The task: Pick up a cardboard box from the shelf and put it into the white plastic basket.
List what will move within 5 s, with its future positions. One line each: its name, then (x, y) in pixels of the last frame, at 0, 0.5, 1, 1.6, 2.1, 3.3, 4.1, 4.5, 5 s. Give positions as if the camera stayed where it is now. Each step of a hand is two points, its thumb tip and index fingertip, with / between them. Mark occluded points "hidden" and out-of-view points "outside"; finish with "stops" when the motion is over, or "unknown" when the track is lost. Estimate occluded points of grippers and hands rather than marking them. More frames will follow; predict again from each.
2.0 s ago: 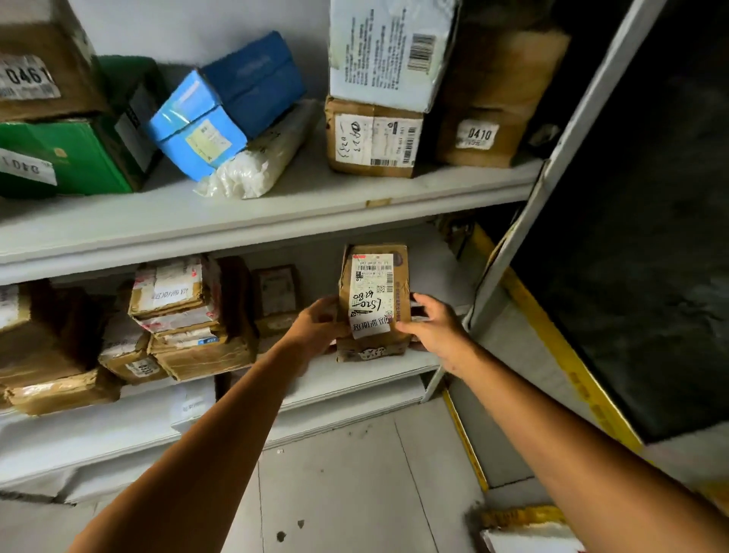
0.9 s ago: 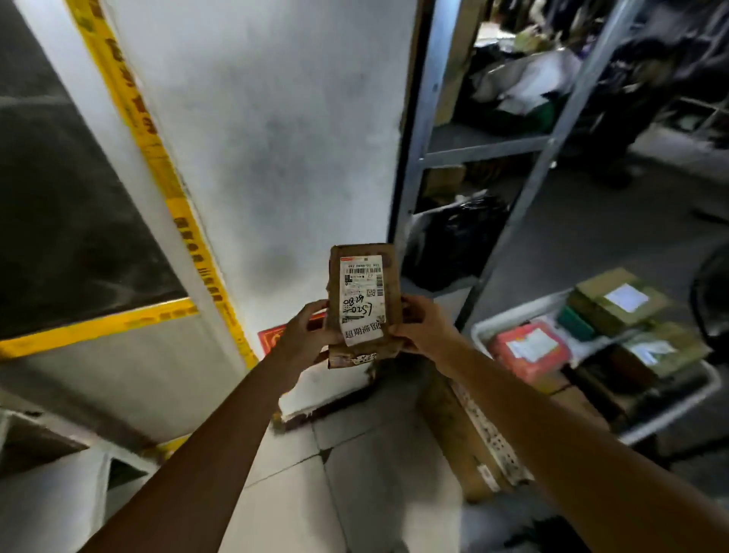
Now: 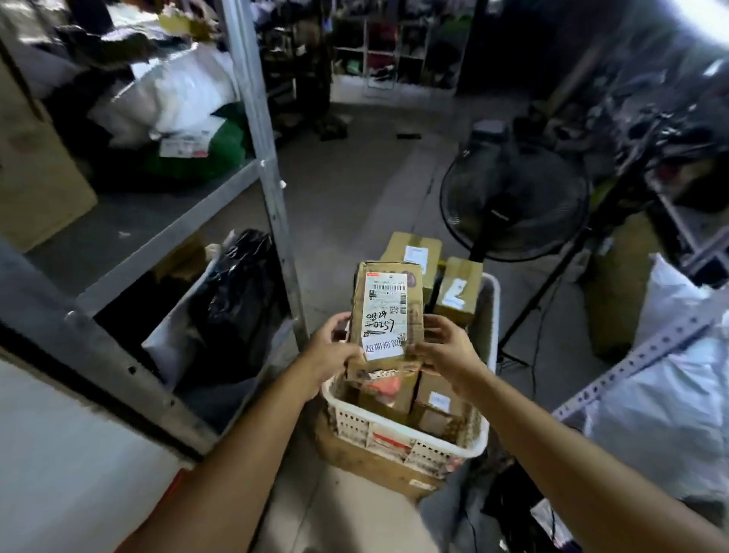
cardboard box with handwritten white label: (386, 318) (465, 260) (474, 246) (466, 252) (464, 252) (462, 263) hidden hidden hidden
left hand: (361, 355)/(357, 318) (434, 292)/(437, 266) (450, 272)/(450, 252) (445, 274)/(446, 258) (442, 267)/(443, 259) (225, 407)/(217, 386) unknown
right hand: (406, 348)/(414, 321) (478, 289)/(488, 271) (485, 269)/(492, 256) (476, 273)/(485, 265) (475, 269)/(482, 265) (291, 342)/(290, 334) unknown

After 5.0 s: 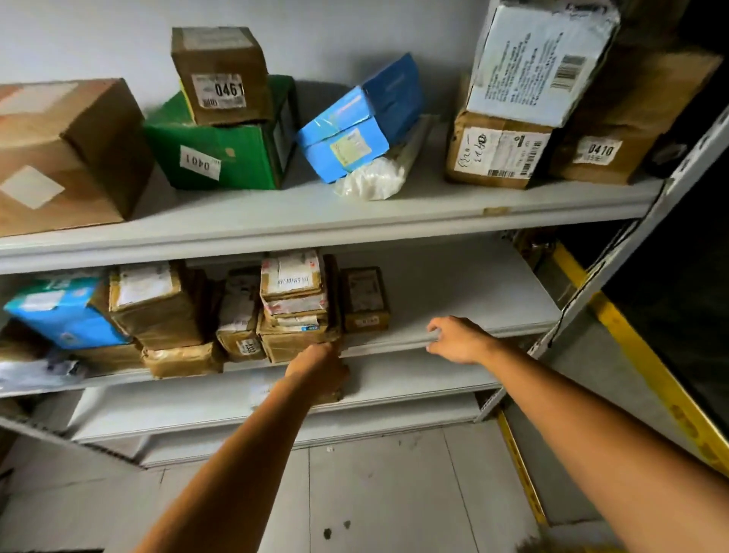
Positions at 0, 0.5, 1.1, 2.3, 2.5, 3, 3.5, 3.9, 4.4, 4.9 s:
small cardboard box labelled 0346: (364, 299) (364, 299) (370, 290) (396, 306) (396, 303) (402, 296) (393, 218) (399, 198) (329, 196) (239, 203)
left hand: (342, 365)/(346, 347) (373, 339)/(363, 318) (373, 326)/(361, 321) (403, 339)/(379, 314) (401, 345)/(383, 315) (412, 363)/(384, 320) (409, 307)/(348, 235) (429, 269)/(356, 191) (343, 291)/(280, 222) (224, 278)/(167, 216)
right hand: (426, 348)/(428, 329) (401, 325)/(401, 315) (383, 302)/(385, 300) (424, 327)/(423, 299) (429, 324)/(427, 297) (452, 333)/(448, 296) (466, 263)/(462, 207) (475, 253)/(465, 193) (410, 250)/(427, 192) (297, 237)/(309, 187)

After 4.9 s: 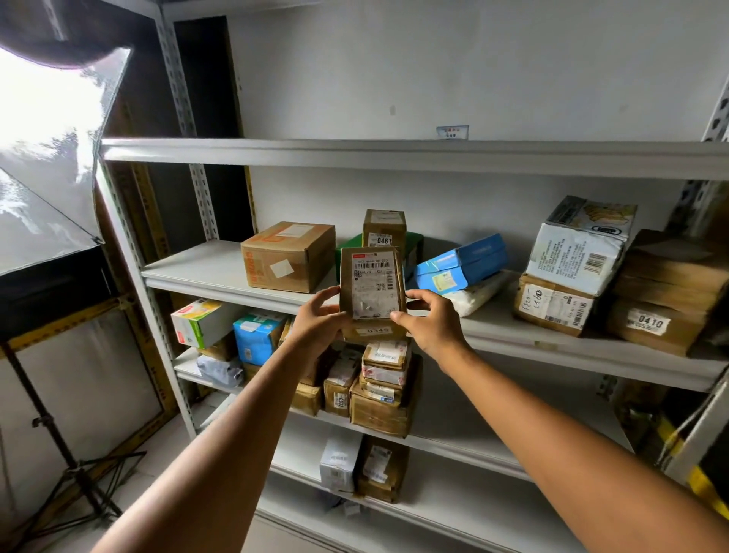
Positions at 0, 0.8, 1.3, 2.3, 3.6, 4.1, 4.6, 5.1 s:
small cardboard box labelled 0346: (372, 293) (294, 228) (297, 225) (291, 226) (291, 226) (291, 226) hidden hidden
small box with red-and-white tape: (386, 360) (386, 360) (386, 360) (386, 360) (386, 358) (403, 375) (520, 440) outside
left hand: (358, 319)/(345, 290) (286, 238)/(275, 223) (281, 226)/(272, 212) (310, 338)/(310, 327) (373, 366)/(367, 354) (386, 389)/(384, 366) (499, 452)/(495, 424) outside/(676, 518)
right hand: (392, 311)/(405, 292) (311, 232)/(317, 221) (305, 226)/(314, 211) (353, 336)/(358, 323) (396, 366)/(408, 359) (408, 393)/(428, 381) (528, 471)/(549, 451) outside

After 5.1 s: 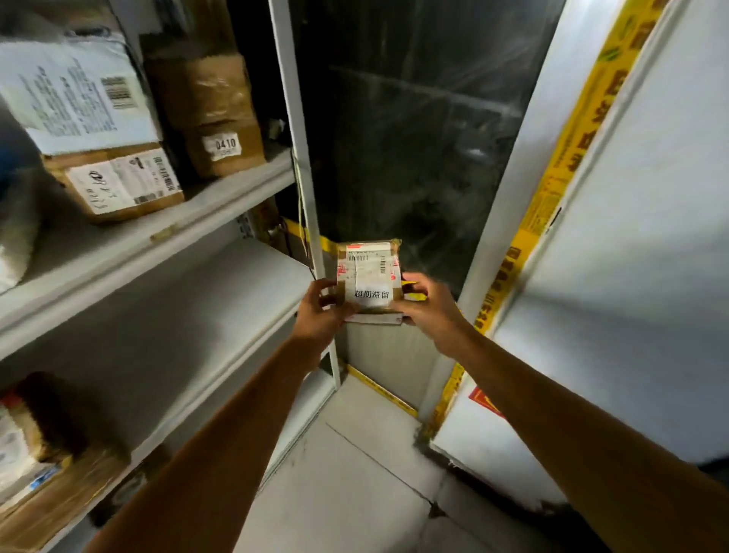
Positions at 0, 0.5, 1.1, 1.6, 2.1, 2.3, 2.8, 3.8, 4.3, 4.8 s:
small box with red-and-white tape: (370, 280) (448, 363) outside outside outside outside outside outside hidden hidden
left hand: (359, 303)/(344, 283) (423, 384)/(422, 348) outside outside outside outside outside outside outside (438, 393)/(434, 367)
right hand: (385, 304)/(395, 276) (449, 399)/(475, 379) outside outside outside outside outside outside outside (546, 414)/(549, 392)

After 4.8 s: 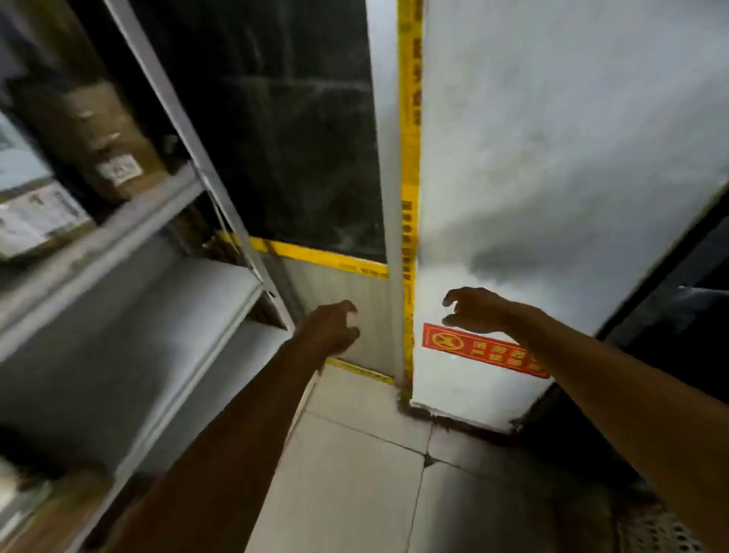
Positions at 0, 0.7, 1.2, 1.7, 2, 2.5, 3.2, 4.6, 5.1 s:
left hand: (358, 332)/(353, 314) outside outside outside outside outside outside outside outside
right hand: (443, 321)/(446, 306) (96, 442)/(101, 418) outside outside outside outside outside outside outside

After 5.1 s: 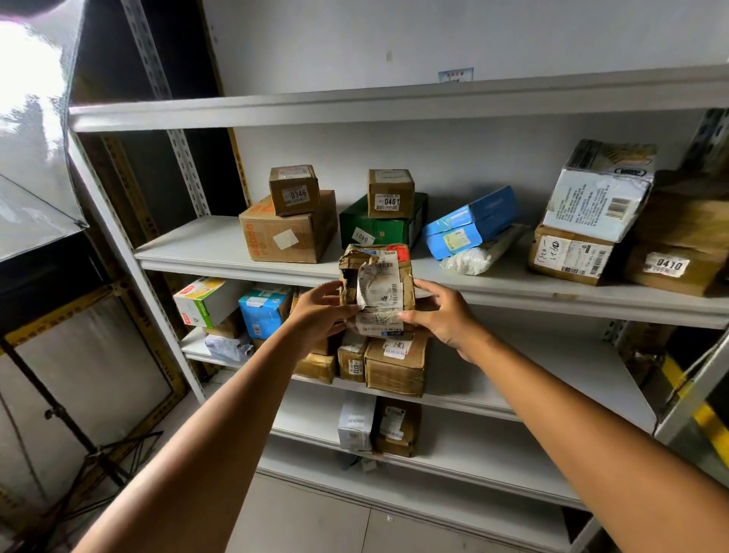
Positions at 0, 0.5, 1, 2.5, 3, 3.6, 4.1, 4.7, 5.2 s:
torn, crumpled cardboard box: (377, 290) (393, 267) (411, 249) (404, 201) (406, 208) (405, 209) (405, 209) (405, 209) hidden
left hand: (360, 311)/(349, 287) (378, 288)/(363, 263) (395, 266)/(385, 244) (387, 205)/(377, 195) (384, 211)/(376, 200) (374, 286)/(374, 270) (370, 359)/(372, 347) (371, 365)/(373, 350) (376, 363)/(376, 355)
right hand: (401, 314)/(414, 280) (420, 289)/(431, 254) (433, 266)/(447, 236) (415, 210)/(426, 190) (424, 213)/(435, 199) (440, 284)/(445, 272) (433, 353)/(438, 344) (419, 365)/(427, 358) (419, 368)/(431, 360)

